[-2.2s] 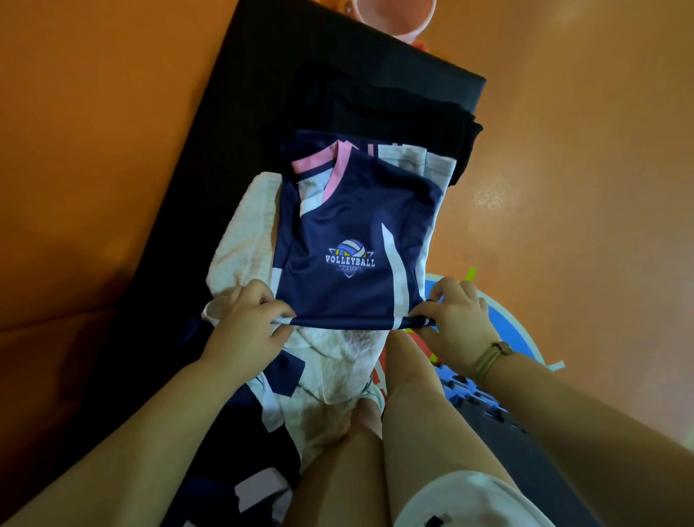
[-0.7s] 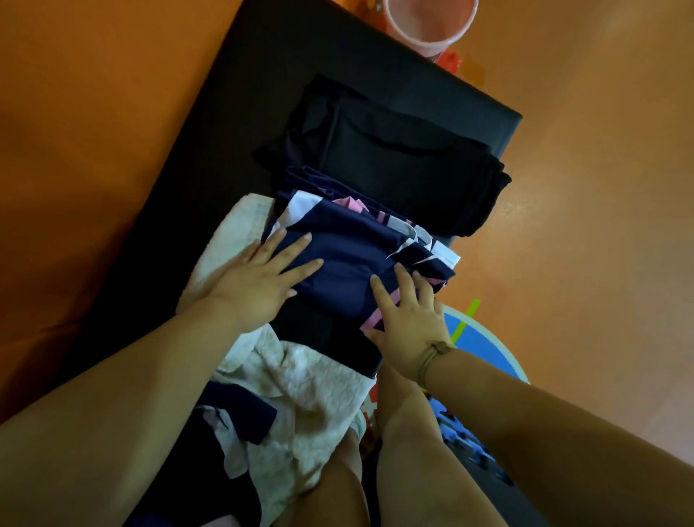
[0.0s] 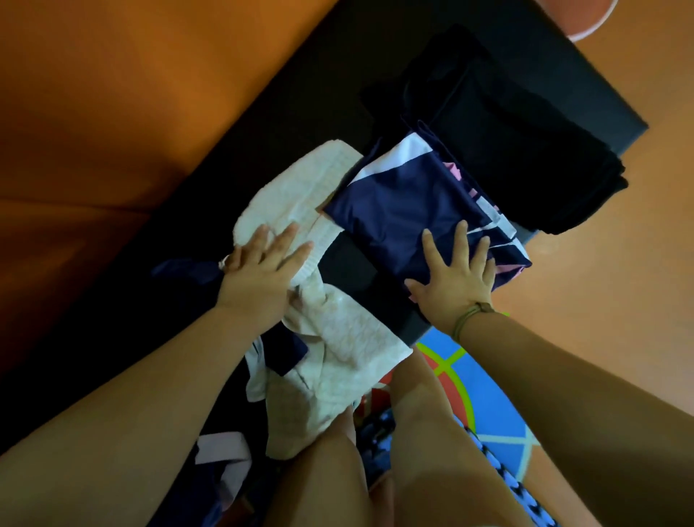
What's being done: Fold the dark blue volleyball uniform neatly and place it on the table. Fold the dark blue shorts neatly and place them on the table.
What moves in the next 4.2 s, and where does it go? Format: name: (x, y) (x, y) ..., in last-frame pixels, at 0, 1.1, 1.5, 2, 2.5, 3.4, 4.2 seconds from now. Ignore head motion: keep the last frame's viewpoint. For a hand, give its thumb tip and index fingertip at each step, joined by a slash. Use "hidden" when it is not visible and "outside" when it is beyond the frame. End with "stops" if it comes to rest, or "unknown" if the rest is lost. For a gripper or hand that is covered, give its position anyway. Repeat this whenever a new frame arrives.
white towel: (309, 299) (250, 330) (248, 336) outside hidden hidden hidden
dark blue shorts: (266, 359) (222, 379) (188, 389) (80, 408) outside hidden hidden
left hand: (298, 295)/(308, 240) (139, 385)/(141, 352) (107, 408)/(105, 361) outside outside unknown
right hand: (407, 276)/(429, 226) (334, 337)/(320, 303) (310, 342)/(302, 332) (72, 284)/(67, 277) outside unknown

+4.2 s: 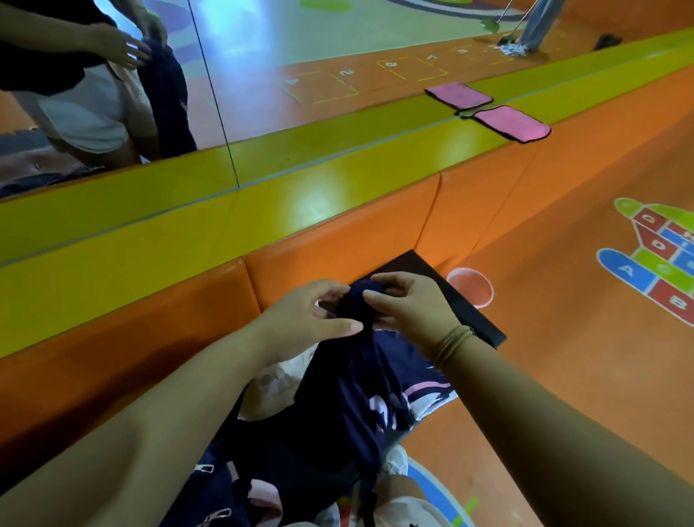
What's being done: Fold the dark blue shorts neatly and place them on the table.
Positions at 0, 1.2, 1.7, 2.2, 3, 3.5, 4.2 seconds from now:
dark blue shorts: (356, 375) (346, 340) (342, 320) (347, 295) (336, 297) (347, 313) (345, 294)
right hand: (365, 295)/(369, 281) (421, 267)/(433, 263) (436, 289)/(421, 271) (448, 255)/(450, 250) (430, 261)/(441, 257) (360, 257)/(375, 253) (371, 264)/(371, 243)

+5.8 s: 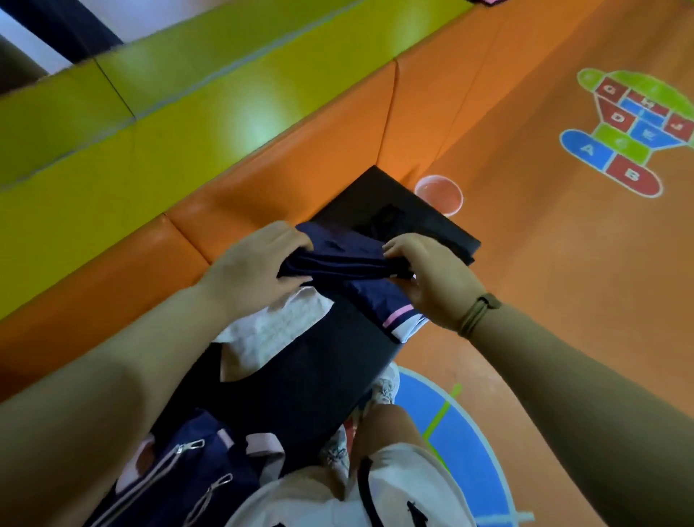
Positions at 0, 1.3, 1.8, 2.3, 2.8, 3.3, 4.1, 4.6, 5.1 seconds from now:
dark blue shorts: (345, 259) (332, 344) (346, 323) (367, 272) (418, 235) (391, 289) stops
left hand: (311, 271)/(305, 247) (321, 348)/(312, 331) (314, 324)/(313, 308) (348, 252)/(343, 236) (393, 259)/(384, 238) (368, 326)/(360, 308) (375, 278)/(362, 260) (364, 300)/(370, 280) (357, 300)/(366, 289)
right hand: (392, 278)/(386, 257) (357, 343)/(360, 336) (375, 333)/(367, 308) (409, 249)/(405, 227) (454, 275)/(455, 252) (410, 345)/(409, 324) (416, 307)/(431, 288) (417, 326)/(416, 303) (388, 331)/(393, 301)

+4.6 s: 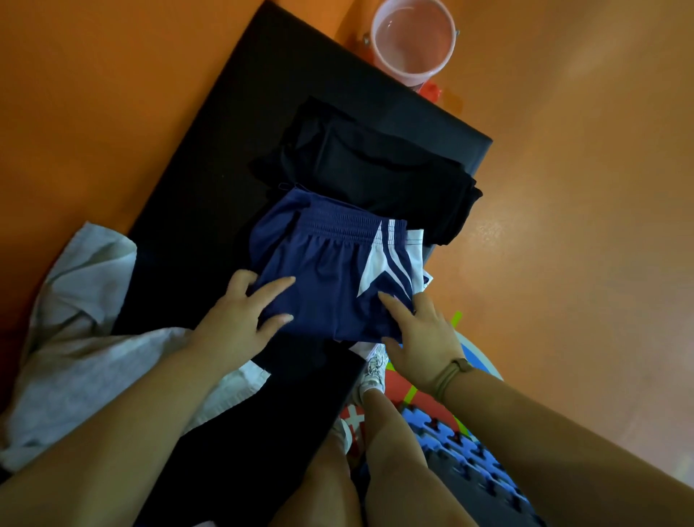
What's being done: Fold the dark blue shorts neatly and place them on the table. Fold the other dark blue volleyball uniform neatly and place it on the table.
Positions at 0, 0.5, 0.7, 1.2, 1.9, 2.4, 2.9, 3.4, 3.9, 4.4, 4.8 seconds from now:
dark blue shorts: (336, 269) (333, 266) (331, 261) (369, 205) (392, 171) (396, 167) (380, 173) stops
left hand: (287, 319)/(292, 277) (274, 324)/(287, 298) (273, 306)/(282, 293) (293, 118)/(281, 97) (360, 114)/(347, 51) (378, 191)/(379, 163) (337, 245)/(339, 214) (237, 421)/(231, 398) outside outside outside
right hand: (386, 338)/(382, 292) (340, 352)/(341, 300) (373, 321)/(368, 302) (473, 209)/(472, 198) (475, 166)/(481, 161) (407, 207)/(408, 180) (408, 242)/(412, 215) (362, 359)/(367, 321) outside outside outside

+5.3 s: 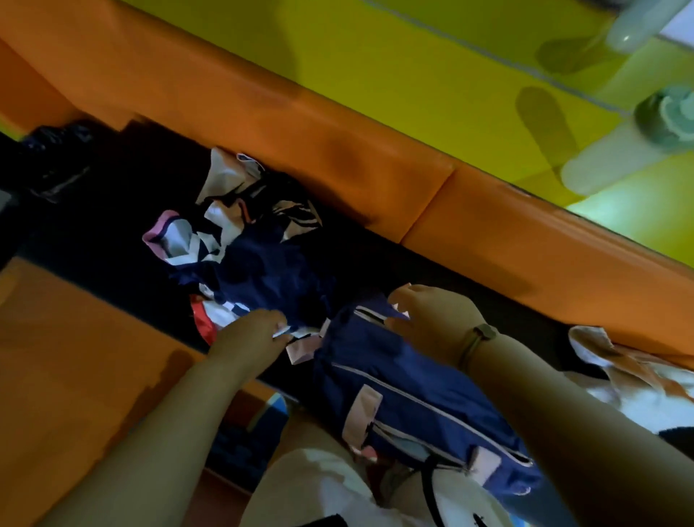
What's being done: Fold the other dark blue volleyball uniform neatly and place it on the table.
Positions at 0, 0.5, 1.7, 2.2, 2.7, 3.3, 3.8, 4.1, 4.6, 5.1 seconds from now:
dark blue shorts: (276, 266) (292, 268) (294, 228) (388, 270) (545, 346) outside outside outside outside outside
left hand: (290, 332)/(287, 322) (278, 274)/(284, 256) (315, 160)/(342, 131) unknown
right hand: (382, 314)/(385, 291) (334, 272)/(341, 263) (327, 194)/(332, 165) (489, 260)/(517, 228) outside outside outside outside outside outside

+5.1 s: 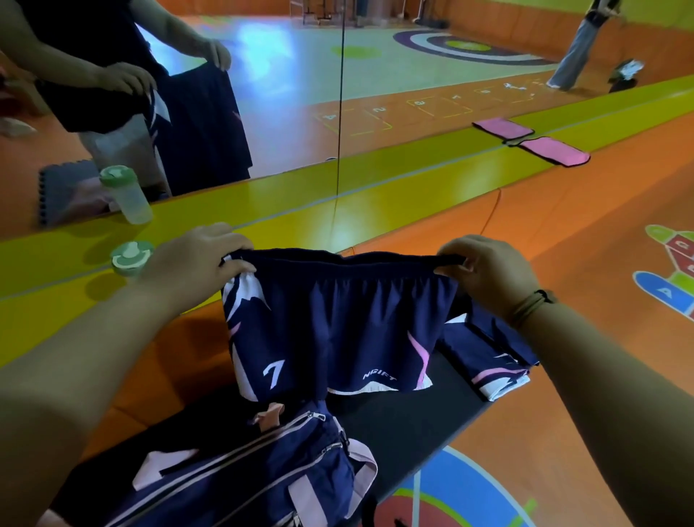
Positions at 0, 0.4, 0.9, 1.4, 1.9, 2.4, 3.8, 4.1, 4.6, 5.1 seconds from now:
dark blue shorts: (338, 321) (342, 309) (353, 314) (368, 339) (375, 337) (358, 370) (506, 321) (492, 313) (438, 390) (439, 383)
left hand: (250, 260)/(248, 251) (238, 221)/(251, 216) (327, 236)/(351, 240) (352, 271)/(351, 272) (354, 305)/(337, 307) (356, 315)/(341, 309) (482, 300)/(489, 283) (448, 341)/(459, 324) (401, 435)/(406, 421) (431, 373)/(430, 355)
right hand: (438, 267)/(436, 259) (440, 243)/(436, 237) (368, 262)/(371, 246) (383, 279)/(396, 266) (410, 286)/(430, 274) (419, 337)/(436, 319) (549, 320)/(551, 311) (518, 372)/(517, 357) (443, 447)/(444, 434) (463, 393)/(473, 383)

